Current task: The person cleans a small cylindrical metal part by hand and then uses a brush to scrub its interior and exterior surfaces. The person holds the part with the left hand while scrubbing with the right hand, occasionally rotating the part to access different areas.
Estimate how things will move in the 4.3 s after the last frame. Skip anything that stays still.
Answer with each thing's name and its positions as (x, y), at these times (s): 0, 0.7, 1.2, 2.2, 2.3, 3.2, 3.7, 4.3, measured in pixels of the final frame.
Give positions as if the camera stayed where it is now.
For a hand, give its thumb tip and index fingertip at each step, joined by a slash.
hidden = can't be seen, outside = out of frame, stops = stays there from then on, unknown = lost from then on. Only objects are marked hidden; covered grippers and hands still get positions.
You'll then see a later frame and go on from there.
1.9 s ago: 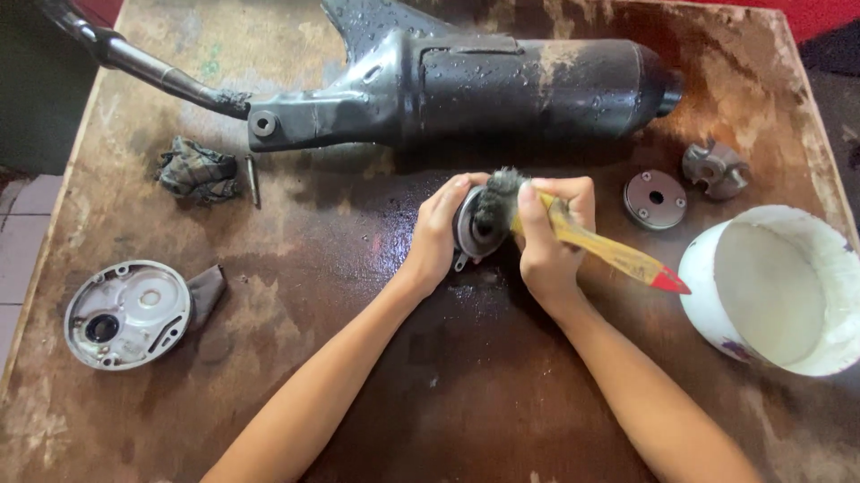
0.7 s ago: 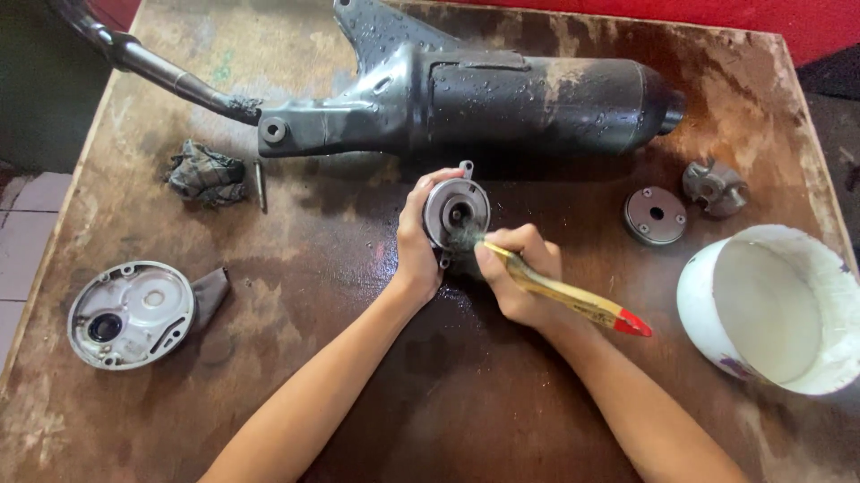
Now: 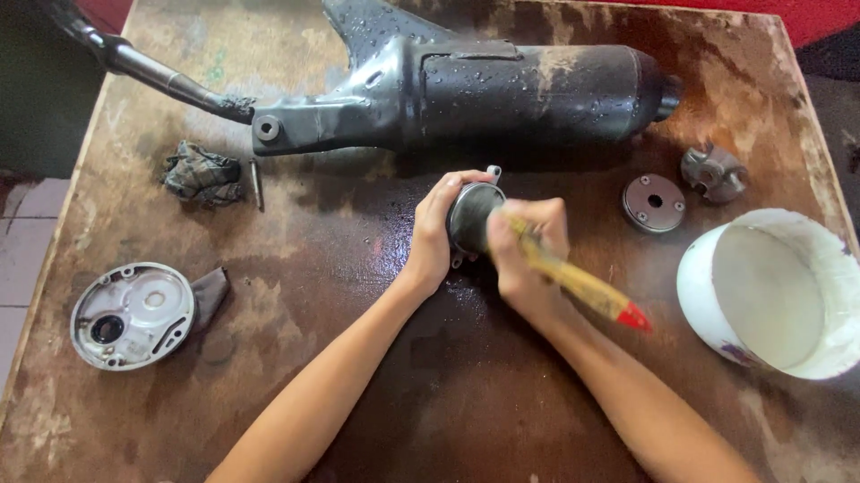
small cylindrical metal part: (474, 217) (475, 220) (473, 217) (472, 213) (472, 218) (473, 219) (470, 214) (449, 197)
yellow brush with red tip: (558, 270) (560, 255) (546, 276) (542, 279) (554, 266) (568, 238) (561, 255) (554, 251)
left hand: (448, 178)/(483, 178) (454, 183)/(485, 183) (450, 179)/(483, 179) (452, 177)/(482, 178) (453, 181)/(484, 180) (450, 179)/(482, 180) (441, 177)/(478, 177) (417, 168)/(453, 158)
right hand: (491, 230)/(510, 218) (503, 216)/(521, 205) (491, 220)/(513, 206) (494, 228)/(507, 217) (489, 225)/(503, 214) (506, 204)/(508, 202) (490, 221)/(502, 213) (493, 223)/(503, 223)

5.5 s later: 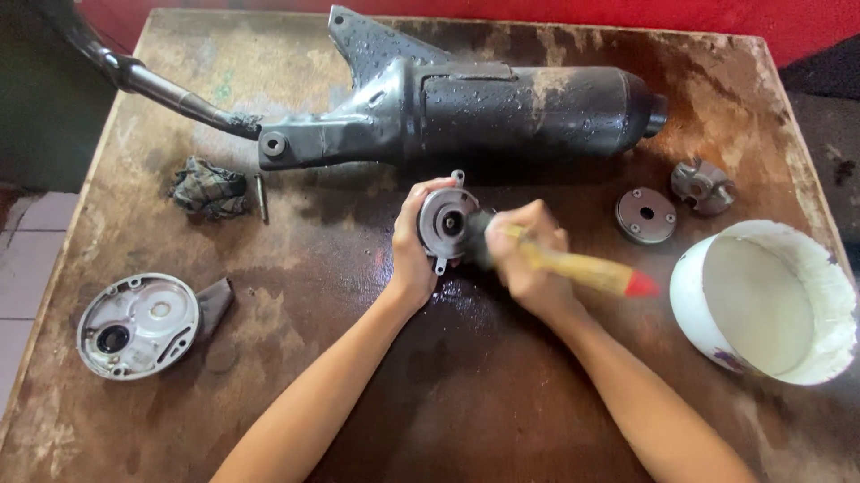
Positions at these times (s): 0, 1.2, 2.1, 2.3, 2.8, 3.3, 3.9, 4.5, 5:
small cylindrical metal part: (449, 223) (466, 231) (463, 226) (461, 226) (449, 217) (450, 216) (463, 217) (469, 222) (455, 212)
yellow brush with red tip: (554, 262) (555, 248) (553, 251) (540, 274) (539, 267) (553, 268) (566, 261) (561, 281) (552, 281)
left hand: (418, 185)/(454, 179) (448, 194)/(477, 196) (442, 191)/(472, 190) (434, 192)/(465, 188) (412, 183)/(445, 173) (416, 185)/(456, 172) (450, 193)/(475, 179) (461, 196)/(469, 184) (465, 199)/(465, 181)
right hand: (502, 220)/(513, 217) (496, 215)/(505, 211) (488, 227)/(497, 223) (474, 245)/(481, 238) (477, 238)/(480, 236) (501, 225)/(509, 224) (501, 234)/(511, 234) (511, 237)/(522, 227) (502, 230)/(504, 225)

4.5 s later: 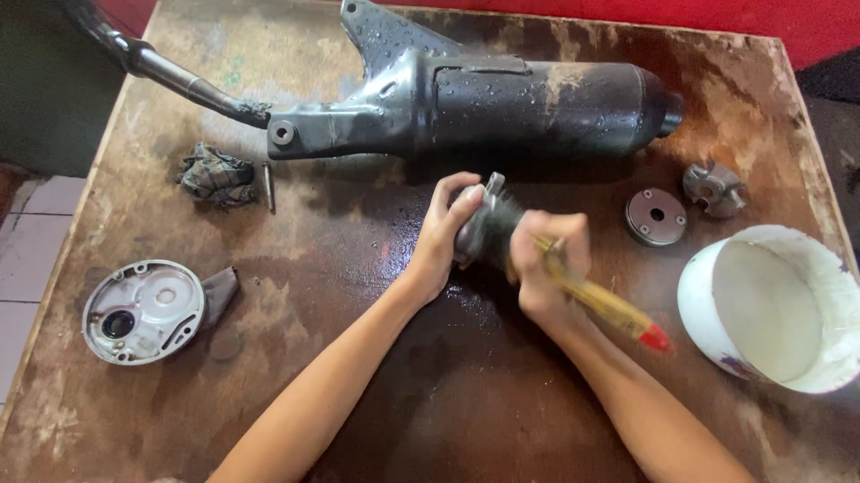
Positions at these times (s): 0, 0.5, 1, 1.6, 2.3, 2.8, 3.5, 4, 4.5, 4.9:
small cylindrical metal part: (478, 221) (466, 211) (468, 211) (479, 213) (442, 214) (491, 215) (474, 208) (471, 205) stops
yellow brush with red tip: (571, 282) (562, 281) (552, 281) (568, 267) (771, 216) (700, 228) (573, 222) (579, 234) (585, 237) (554, 284)
left hand: (472, 195)/(480, 183) (476, 198)/(476, 180) (446, 179)/(488, 171) (458, 188)/(488, 162) (423, 189)/(446, 170) (466, 183)/(496, 172) (446, 178)/(485, 171) (441, 175)/(481, 166) (429, 178)/(474, 169) (434, 170)/(478, 159)
right hand: (521, 236)/(533, 227) (513, 230)/(515, 225) (498, 237)/(508, 229) (510, 225)/(520, 216) (720, 212)/(728, 216) (615, 196)/(621, 203) (509, 199)/(513, 198) (517, 209)/(523, 204) (525, 212)/(533, 209) (510, 230)/(519, 229)

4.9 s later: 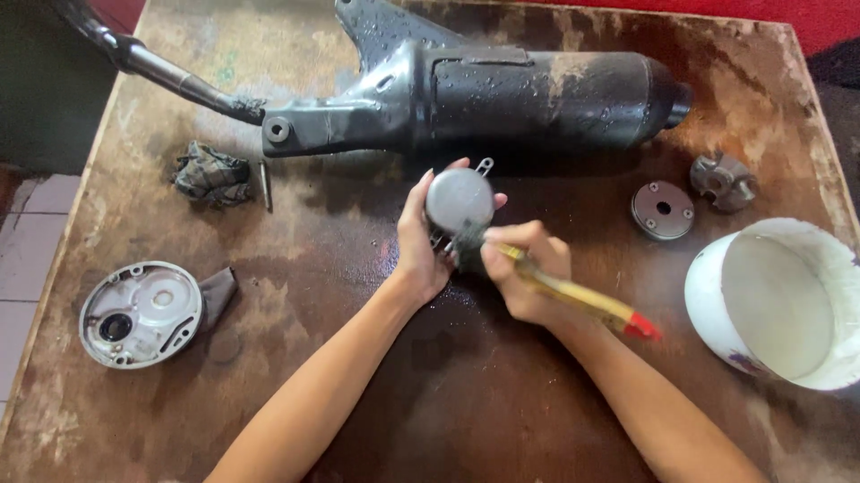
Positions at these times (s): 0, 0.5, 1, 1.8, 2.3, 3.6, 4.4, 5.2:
small cylindrical metal part: (460, 203) (471, 218) (481, 216) (490, 216) (487, 222) (478, 223) (489, 231) (486, 227)
yellow brush with red tip: (551, 284) (558, 289) (580, 267) (586, 244) (584, 251) (570, 278) (600, 252) (582, 267)
left hand: (426, 166)/(473, 154) (443, 175)/(487, 172) (456, 184)/(492, 174) (472, 190)/(500, 175) (472, 187)/(501, 176) (464, 187)/(490, 179) (480, 219)/(493, 199) (472, 201)/(497, 195)
right hand: (505, 228)/(514, 228) (509, 231)/(519, 219) (531, 217)/(538, 211) (537, 207)/(541, 202) (522, 214)/(530, 204) (502, 242)/(512, 232) (549, 202)/(554, 194) (535, 223)/(536, 212)

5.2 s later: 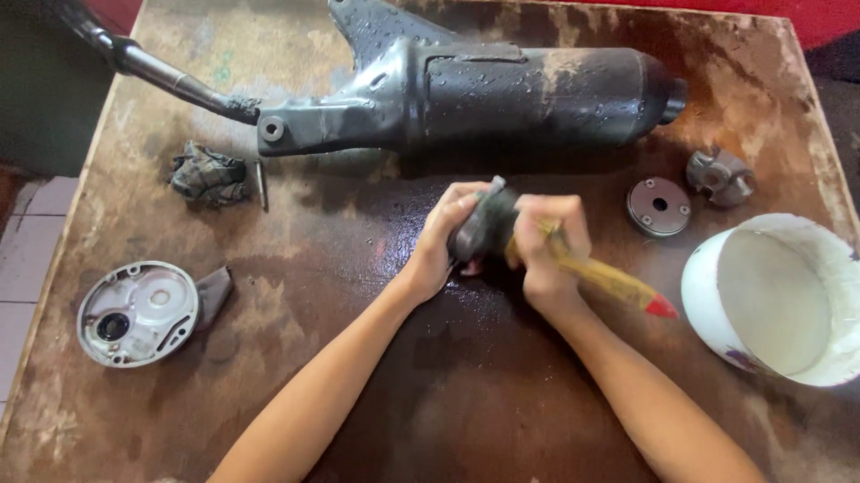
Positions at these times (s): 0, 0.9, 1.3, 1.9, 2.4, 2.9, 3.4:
small cylindrical metal part: (478, 225) (456, 209) (457, 214) (441, 205) (463, 214) stops
yellow brush with red tip: (574, 264) (567, 239) (539, 282) (565, 263) (562, 281) (548, 271) (549, 271)
left hand: (464, 199)/(489, 192) (407, 177)/(469, 165) (418, 169)/(465, 159) (411, 169)/(457, 158) (428, 168)/(477, 168) (436, 180)/(475, 175) (437, 178)/(475, 174)
right hand: (527, 220)/(528, 209) (505, 218)/(511, 209) (493, 235)/(496, 229) (500, 225)/(507, 218) (507, 237)/(511, 227) (504, 223)/(509, 210) (500, 224)/(507, 213)

